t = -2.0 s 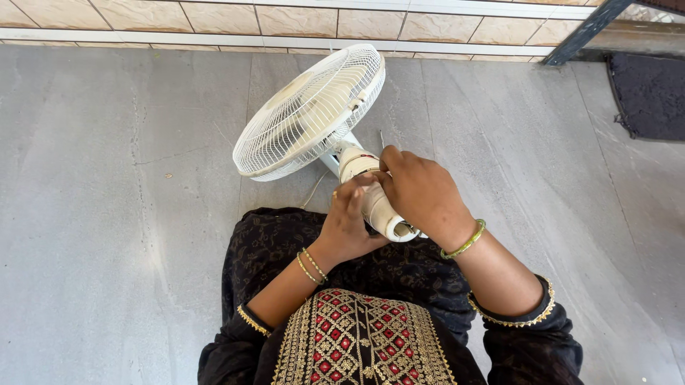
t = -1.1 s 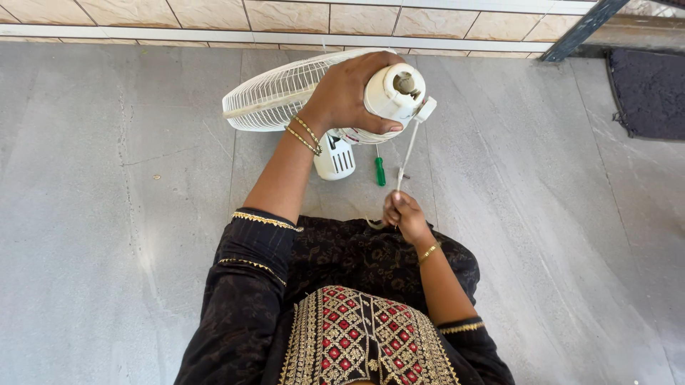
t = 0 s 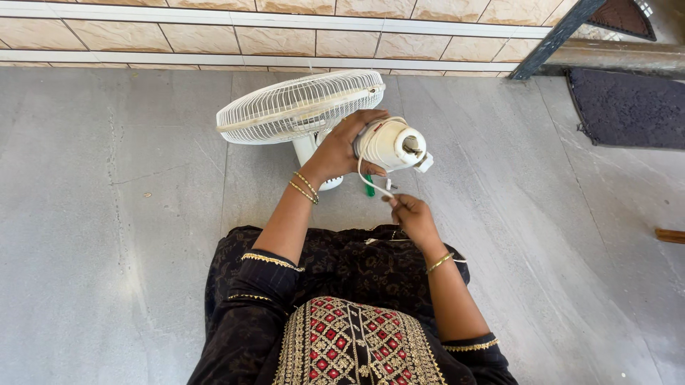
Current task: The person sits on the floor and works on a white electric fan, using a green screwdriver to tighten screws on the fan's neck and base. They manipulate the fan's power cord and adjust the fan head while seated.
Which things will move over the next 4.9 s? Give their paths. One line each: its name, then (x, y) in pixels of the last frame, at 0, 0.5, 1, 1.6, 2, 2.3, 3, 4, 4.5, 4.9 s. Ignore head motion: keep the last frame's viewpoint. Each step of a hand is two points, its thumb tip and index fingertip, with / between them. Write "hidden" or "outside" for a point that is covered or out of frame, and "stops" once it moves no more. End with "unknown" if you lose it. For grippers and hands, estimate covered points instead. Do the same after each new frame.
white electric fan: (323, 126) (323, 135) (307, 143) (310, 143) (313, 141) (309, 138) (309, 139) (301, 140) (311, 141) (306, 135)
white power cord with plug: (369, 184) (415, 208) (401, 227) (392, 244) (366, 196) (344, 191) (339, 199) (399, 203) (448, 201) (317, 200)
left hand: (384, 179)/(384, 115) (375, 194)/(389, 132) (380, 224)/(378, 172) (393, 217)/(383, 144) (406, 211)/(408, 159) (387, 199)/(381, 141) (363, 208)/(376, 147) (334, 219)/(332, 162) (381, 208)/(384, 166) (351, 212)/(347, 150)
right hand: (391, 200)/(383, 200) (428, 171)/(420, 163) (408, 183)/(404, 175) (390, 163)/(397, 153) (305, 220)/(312, 212) (319, 233)/(343, 222) (337, 220)/(337, 216) (431, 200)/(431, 203) (358, 178)/(368, 179) (324, 245)/(320, 218)

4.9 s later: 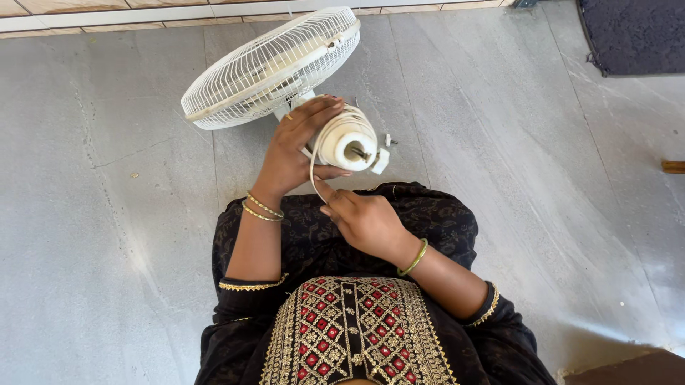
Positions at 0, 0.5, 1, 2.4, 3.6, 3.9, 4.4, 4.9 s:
white electric fan: (294, 94) (283, 106) (298, 125) (251, 116) (247, 161) stops
white power cord with plug: (314, 166) (348, 160) (340, 197) (223, 179) (192, 314) (199, 294) stops
small white knob screw: (390, 140) (390, 140) (390, 140) (390, 140) (388, 152) (392, 145) (360, 159) (323, 169)
left hand: (352, 176)/(341, 106) (306, 202)/(291, 123) (353, 229)/(338, 150) (239, 211)/(187, 182) (150, 356)/(164, 318) (179, 287)/(197, 261) (266, 227)/(228, 202) (263, 229)/(228, 202)
right hand: (326, 214)/(319, 185) (355, 162)/(364, 156) (363, 177)/(359, 160) (473, 134)/(471, 137) (389, 155)/(389, 144) (391, 146)/(395, 137) (353, 149)/(358, 154) (322, 164)/(321, 156)

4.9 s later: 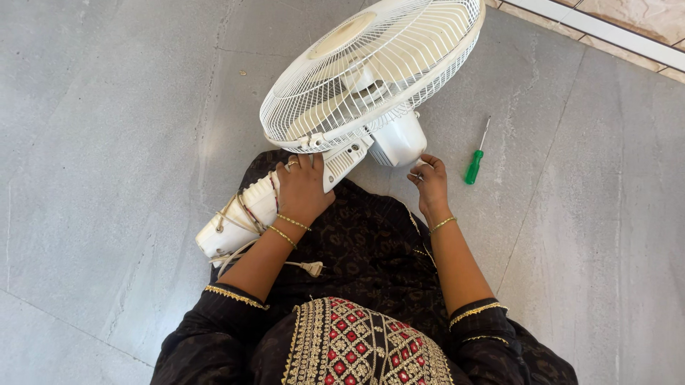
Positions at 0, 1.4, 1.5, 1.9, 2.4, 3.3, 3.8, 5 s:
white electric fan: (353, 120) (360, 128) (360, 129) (355, 130) (355, 126) (348, 131) (343, 131) (410, 143)
small white knob screw: (418, 171) (369, 155) (367, 157) (367, 154) (367, 151) hidden hidden hidden
left hand: (329, 194)/(314, 151) (330, 184)/(324, 158) (330, 185)/(324, 157) (327, 189)/(319, 156) (326, 188)/(318, 157) (327, 195)/(317, 157) (333, 198)/(318, 153) (362, 203)/(364, 177)
right hand: (418, 164)/(422, 155) (355, 161)/(374, 144) (354, 164)/(368, 145) (367, 164)/(366, 167) (373, 175)/(369, 154) (399, 182)/(403, 169) (320, 268)/(330, 262) (419, 193)/(468, 160)

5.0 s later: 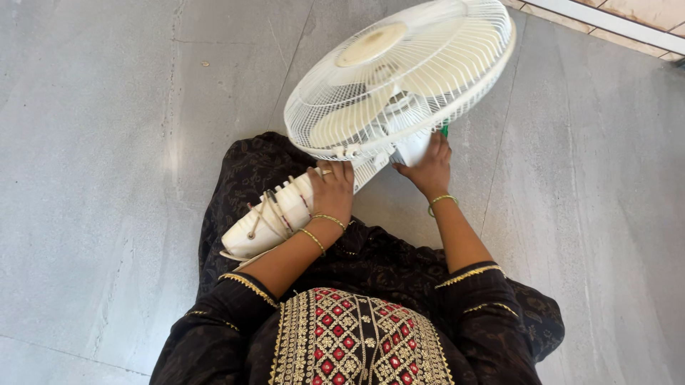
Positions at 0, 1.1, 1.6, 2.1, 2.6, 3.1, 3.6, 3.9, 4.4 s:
white electric fan: (380, 123) (415, 146) stops
left hand: (343, 185)/(341, 159) (374, 217)/(373, 183) (376, 218)/(374, 184) (378, 217)/(392, 196) (384, 220)/(386, 204) (382, 219)/(384, 206) stops
right hand: (395, 169)/(438, 132) (408, 193)/(411, 191) (413, 195)/(416, 197) (411, 191)/(417, 190) (407, 194)/(414, 199) (411, 189)/(422, 195) (406, 184)/(406, 189) (395, 191)/(411, 185) (398, 179)/(407, 179)

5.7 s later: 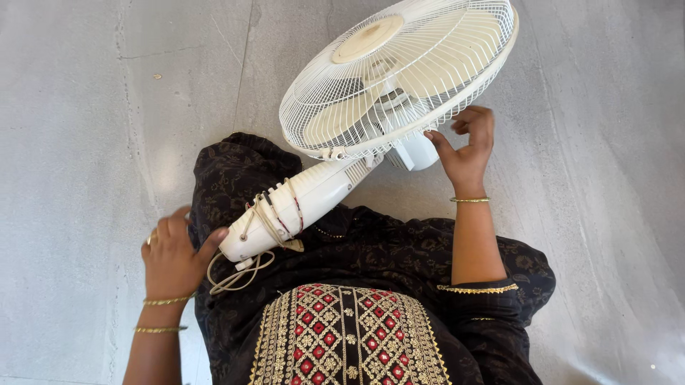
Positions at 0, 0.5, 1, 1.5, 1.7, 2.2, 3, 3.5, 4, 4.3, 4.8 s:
white electric fan: (380, 120) (377, 121) (457, 94) (517, 119) (529, 118) (534, 120) (535, 108) (537, 122) (549, 111) (540, 103) (436, 96)
left hand: (225, 236)/(187, 213) (267, 243)/(233, 217) (500, 244)/(490, 182) (622, 357)/(675, 337) (649, 358)/outside (652, 341)/outside (539, 222)/(578, 195) (458, 134)/(435, 116) (484, 129)/(472, 86) (480, 122)/(467, 101) (403, 123)/(400, 116)
right hand: (429, 131)/(453, 121) (431, 84)/(450, 54) (601, 57)/(596, 39) (653, 129)/(627, 113) (658, 142)/(635, 124) (640, 181)/(640, 155) (510, 246)/(626, 257) (606, 272)/outside (599, 292)/outside (582, 282)/(679, 277) (439, 283)/(479, 268)

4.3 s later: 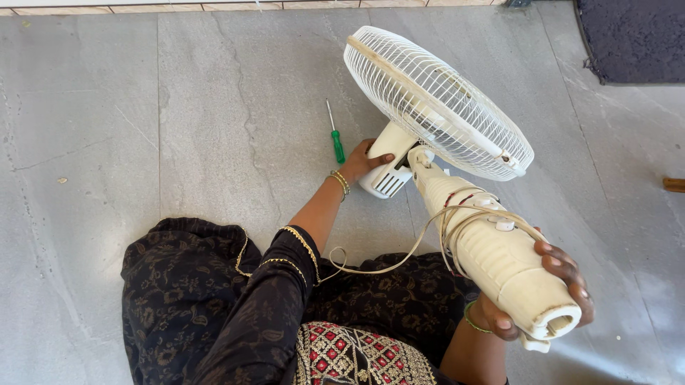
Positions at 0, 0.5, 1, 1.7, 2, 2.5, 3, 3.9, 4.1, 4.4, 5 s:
white electric fan: (433, 141) (344, 152) (278, 185) (176, 186) (203, 163) (210, 150) (172, 147) (167, 153) (157, 155) (138, 159) (127, 154)
white power cord with plug: (449, 222) (449, 222) (449, 222) (449, 222) (449, 222) (449, 222) (449, 222) (298, 195) (284, 184) (271, 183) (334, 168)
left hand: (394, 159)/(379, 140) (327, 173)/(323, 165) (265, 190)/(289, 178) (170, 197)/(189, 187) (233, 177)/(183, 175) (234, 195)/(174, 165) (236, 197)/(208, 177) (327, 188)/(329, 195) (313, 152)/(308, 148) (354, 135)/(356, 139) (300, 126)/(329, 108)
right hand: (506, 317)/(576, 291) (386, 354)/(414, 333) outside (298, 341)/(283, 284) (403, 221)/(395, 166) (405, 187)/(397, 149) (379, 180)/(365, 153) (358, 169)/(375, 141) (349, 173)/(367, 145) (329, 180)/(349, 148) (369, 138)/(353, 168)

